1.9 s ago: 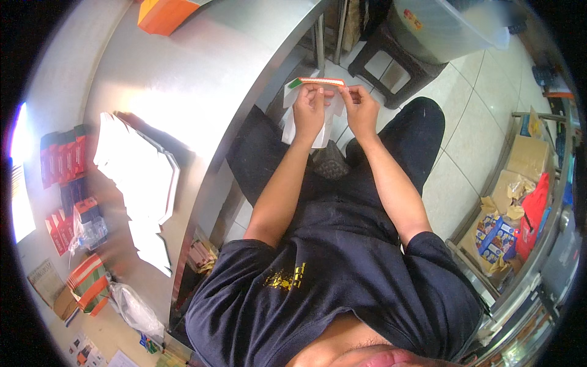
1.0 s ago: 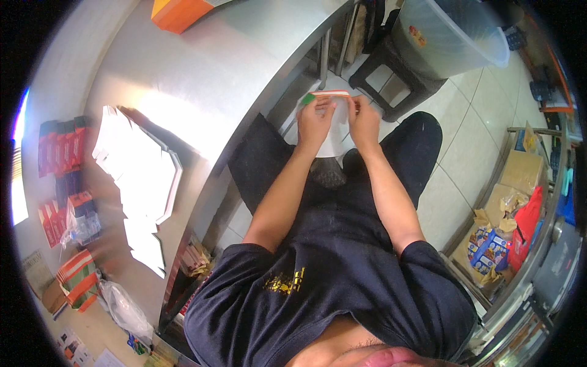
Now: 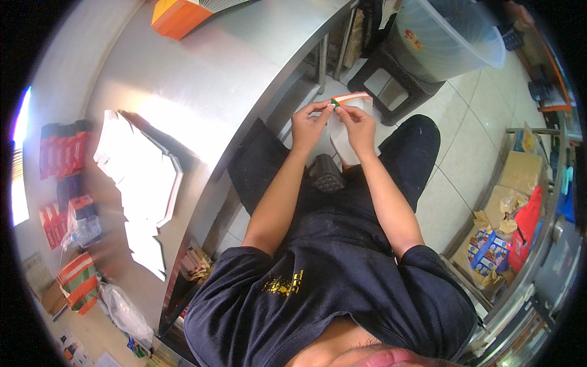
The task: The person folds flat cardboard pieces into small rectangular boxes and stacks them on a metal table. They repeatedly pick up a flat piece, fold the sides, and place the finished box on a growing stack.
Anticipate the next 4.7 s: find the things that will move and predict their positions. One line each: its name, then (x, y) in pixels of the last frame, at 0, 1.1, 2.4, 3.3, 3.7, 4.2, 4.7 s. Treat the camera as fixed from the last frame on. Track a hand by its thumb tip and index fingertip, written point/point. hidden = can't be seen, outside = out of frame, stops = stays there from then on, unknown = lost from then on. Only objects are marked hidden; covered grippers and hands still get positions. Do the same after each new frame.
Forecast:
orange, yellow and green cardboard food box: (350, 124) (344, 138) (341, 143) (323, 104) (335, 126) (346, 102) (336, 86)
left hand: (331, 108)/(329, 102) (336, 112)/(327, 109) (326, 108)/(328, 113) (335, 114)/(329, 99) (331, 124)/(341, 113) (346, 141)/(304, 71) (326, 152)/(277, 67)
right hand: (340, 109)/(339, 107) (336, 114)/(331, 112) (345, 104)/(335, 111) (331, 126)/(331, 109) (355, 126)/(352, 110) (359, 103)/(363, 100) (348, 93)/(347, 78)

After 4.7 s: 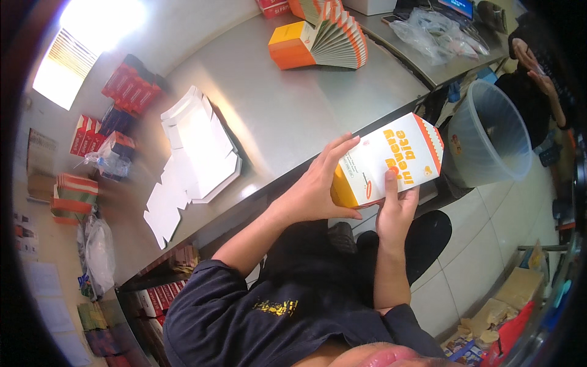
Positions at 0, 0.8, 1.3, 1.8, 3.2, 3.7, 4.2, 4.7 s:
orange, yellow and green cardboard food box: (385, 163) (275, 18) (317, 32) (323, 42) hidden hidden hidden hidden
orange, yellow and green cardboard food box: (202, 143) (202, 143) (202, 143) (202, 143) (201, 149) (179, 120) (230, 80) (180, 135)
left hand: (359, 210)/(351, 133) (280, 23)/outside (293, 47)/(315, 19) (312, 58)/(329, 43) (218, 184)/(216, 160) (170, 135)/(168, 130) (214, 113)/(215, 108) (172, 150)/(172, 146)
right hand: (391, 172)/(394, 160) (368, 181)/(360, 175) (351, 188)/(343, 187) (347, 189)/(338, 189) (350, 190)/(344, 188) (350, 187)/(345, 184) (358, 185)/(353, 182) (349, 186)/(344, 184)

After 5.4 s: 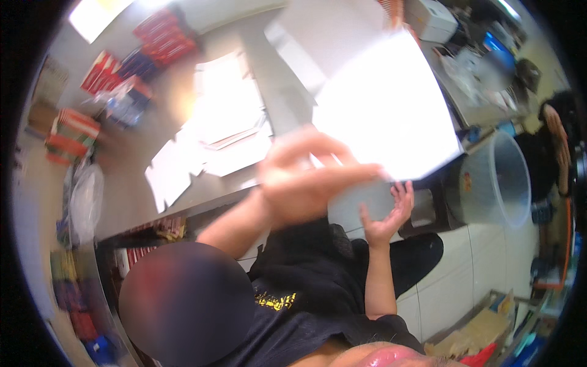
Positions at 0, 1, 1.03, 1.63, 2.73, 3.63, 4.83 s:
orange, yellow and green cardboard food box: (381, 115) (364, 201) (363, 202) (362, 205) (386, 202) (398, 202) (403, 189)
left hand: (336, 161)/(363, 154) (382, 198)/(381, 197) (382, 199)/(381, 198) (383, 196)/(384, 196) (385, 186)/(387, 180) (390, 196)/(390, 192) (382, 214)/(382, 206)
right hand: (370, 204)/(402, 190) (390, 201)/(390, 201) (389, 202)/(390, 201) (387, 199)/(387, 198) (415, 199)/(413, 199) (397, 198)/(394, 198) (389, 200)/(384, 203)

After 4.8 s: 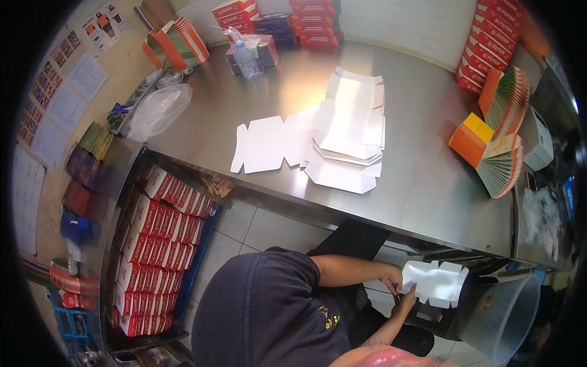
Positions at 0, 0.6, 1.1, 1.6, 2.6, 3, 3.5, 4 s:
orange, yellow and green cardboard food box: (433, 283) (413, 275) (412, 269) (411, 268) (428, 285) (424, 302) (417, 300) (428, 300)
left hand: (405, 292)/(408, 286) (420, 276)/(416, 275) (419, 284)/(416, 285) (416, 286)/(413, 286) (414, 270)/(414, 270) (415, 287)/(418, 285) (419, 283)/(421, 281) (415, 291)/(422, 283)
right hand: (418, 285)/(412, 285) (414, 285)/(419, 284) (421, 288)/(415, 289) (417, 288)/(411, 292) (423, 298)/(420, 306) (420, 287)/(418, 286) stops

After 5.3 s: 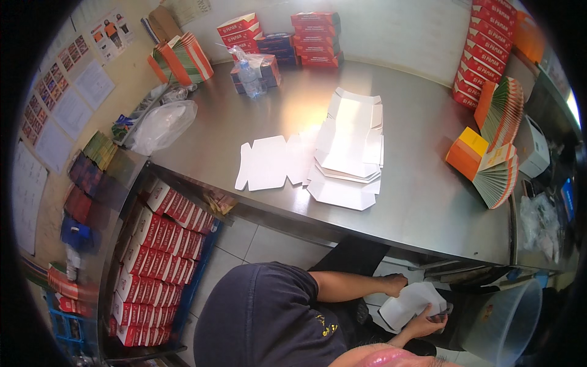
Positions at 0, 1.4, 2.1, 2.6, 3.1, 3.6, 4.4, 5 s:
orange, yellow and green cardboard food box: (412, 306) (401, 280) (402, 281) (401, 282) (402, 283) (402, 297) (406, 306) (408, 307)
left hand: (396, 295)/(402, 290) (420, 292)/(418, 292) (420, 293)/(416, 294) (417, 296)/(416, 296) (416, 296)/(417, 295) (419, 283)/(418, 278) (419, 291)/(422, 288) (417, 290)/(420, 288)
right hand: (434, 305)/(446, 313) (420, 296)/(418, 297) (420, 297)/(420, 298) (419, 298)/(417, 301) (419, 297)/(417, 301) (429, 303)/(428, 307) (422, 297)/(423, 297) (418, 296)/(418, 292)

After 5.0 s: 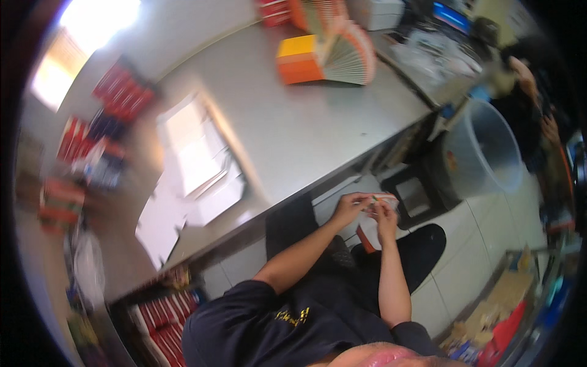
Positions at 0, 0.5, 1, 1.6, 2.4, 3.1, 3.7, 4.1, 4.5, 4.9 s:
orange, yellow and green cardboard food box: (377, 218) (363, 220) (368, 227) (359, 224) (355, 236) (366, 225) (364, 207) (359, 200) (359, 234) (374, 210)
left hand: (370, 200)/(371, 195) (371, 204)/(365, 197) (373, 206)/(369, 199) (362, 194)/(360, 181) (365, 197)/(357, 206) (368, 207)/(366, 217) (358, 192)/(358, 200) (366, 205)/(362, 193) (365, 224)/(373, 210) (378, 223)/(374, 183)
right hand: (376, 203)/(374, 199) (368, 205)/(368, 202) (368, 205)/(367, 204) (391, 199)/(379, 196) (371, 204)/(363, 208) (396, 201)/(382, 202) (374, 207)/(365, 211) (357, 220)/(364, 201) (366, 224)/(372, 209) (384, 209)/(391, 209)

